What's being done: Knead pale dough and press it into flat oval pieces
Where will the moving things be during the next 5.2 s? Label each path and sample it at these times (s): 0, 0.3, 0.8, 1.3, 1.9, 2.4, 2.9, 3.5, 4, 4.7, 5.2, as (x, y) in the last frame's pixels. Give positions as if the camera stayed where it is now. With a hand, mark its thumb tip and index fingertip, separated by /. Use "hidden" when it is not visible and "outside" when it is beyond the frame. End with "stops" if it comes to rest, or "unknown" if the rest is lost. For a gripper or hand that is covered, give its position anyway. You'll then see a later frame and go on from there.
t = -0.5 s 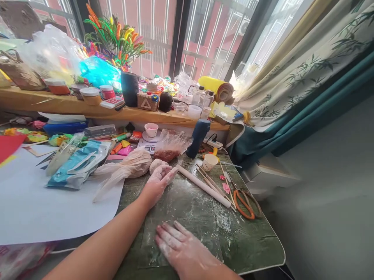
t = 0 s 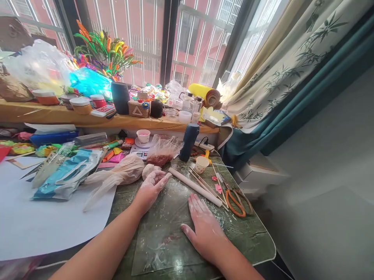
flat oval piece of pale dough: (162, 180) (159, 181) (160, 181) (165, 187) (184, 192) (165, 212) stops
left hand: (167, 178)/(164, 176) (167, 179)/(164, 176) (168, 180)/(164, 177) (170, 190)/(168, 182) (165, 190)/(168, 180) (163, 182)/(165, 181) (134, 176)/(140, 170) (133, 174)/(138, 171) (139, 175)/(145, 174) (146, 176)/(154, 180) (149, 174)/(161, 182)
right hand: (171, 237)/(178, 204) outside/(149, 239) (147, 264)/(145, 225) (181, 228)/(181, 203) (186, 195)/(183, 187) (177, 201)/(173, 193) (151, 176)/(154, 176) (142, 188)/(146, 187) (157, 181)/(160, 180) (162, 189)/(157, 186) (170, 178)/(177, 198)

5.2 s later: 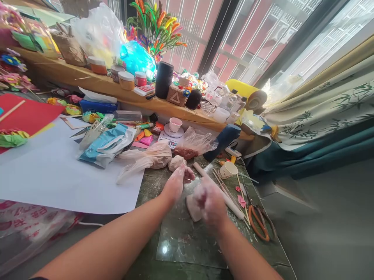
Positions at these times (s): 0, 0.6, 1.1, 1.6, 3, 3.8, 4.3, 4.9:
flat oval piece of pale dough: (193, 208) (193, 208) (191, 212) (193, 208) (199, 207) (199, 206) (204, 198) (209, 193)
left hand: (183, 165)/(191, 176) (182, 164)/(191, 174) (176, 160)/(191, 171) (178, 161)/(193, 171) (197, 224)/(209, 204) (195, 223)/(205, 201) (208, 211)/(201, 192) (209, 200)/(210, 186)
right hand: (209, 177)/(212, 199) (193, 172)/(200, 187) (184, 177)/(192, 194) (199, 182)/(205, 200) unknown

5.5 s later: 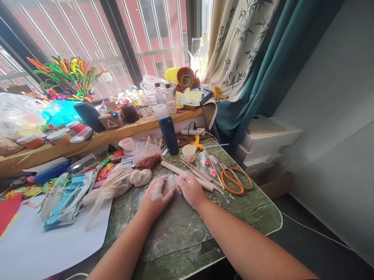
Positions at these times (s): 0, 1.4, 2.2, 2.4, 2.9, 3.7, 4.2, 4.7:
flat oval piece of pale dough: (168, 186) (143, 188) (145, 191) (146, 189) (150, 188) (153, 190) (153, 188) (168, 179)
left hand: (173, 190)/(170, 179) (135, 181)/(143, 173) (136, 184)/(144, 178) (134, 183)/(144, 177) (138, 182)/(151, 176) (144, 184)/(153, 177) (147, 187)/(153, 179) (129, 184)/(139, 185)
right hand: (176, 177)/(179, 188) (165, 197)/(163, 190) (159, 194)/(162, 197) (161, 191)/(162, 195) (155, 203)/(155, 202) (157, 204)/(154, 177) (155, 191)/(155, 176) (172, 172)/(173, 169)

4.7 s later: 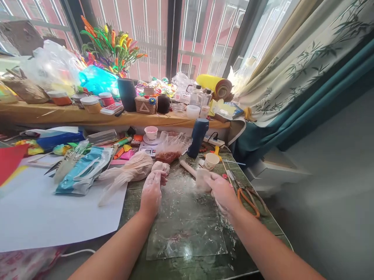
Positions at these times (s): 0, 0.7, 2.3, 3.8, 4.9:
flat oval piece of pale dough: (203, 180) (172, 199) (199, 169) (204, 170) (177, 205)
right hand: (205, 174)/(202, 171) (178, 207)/(175, 186) (195, 185)/(195, 178) (204, 185)/(202, 178) (183, 217)/(173, 201)

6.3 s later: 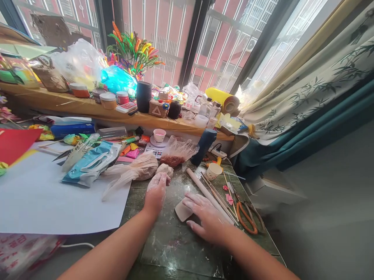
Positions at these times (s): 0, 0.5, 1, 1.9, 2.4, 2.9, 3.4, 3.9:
flat oval piece of pale dough: (184, 210) (184, 209) (187, 202) (179, 209) (179, 209) (185, 194) (173, 194) (169, 189)
left hand: (166, 173)/(170, 183) (165, 174)/(169, 184) (165, 174)/(169, 183) (165, 174)/(169, 183) (165, 174)/(168, 184) (179, 181)/(188, 177) (167, 170)/(185, 178) (160, 167)/(179, 171)
right hand: (191, 225)/(183, 204) (190, 221)/(181, 204) (194, 203)/(190, 199) (187, 218)/(174, 204) (186, 218)/(176, 207) (191, 191)/(191, 187) (211, 166)/(212, 170) (208, 174)/(213, 175)

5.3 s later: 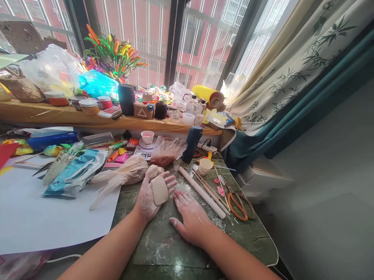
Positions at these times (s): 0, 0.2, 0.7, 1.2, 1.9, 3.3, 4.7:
right hand: (169, 229)/(171, 201) (171, 254)/(167, 221) (164, 233)/(171, 201) (167, 271)/(165, 224) (201, 167)/(205, 171) (170, 228)/(174, 206) unknown

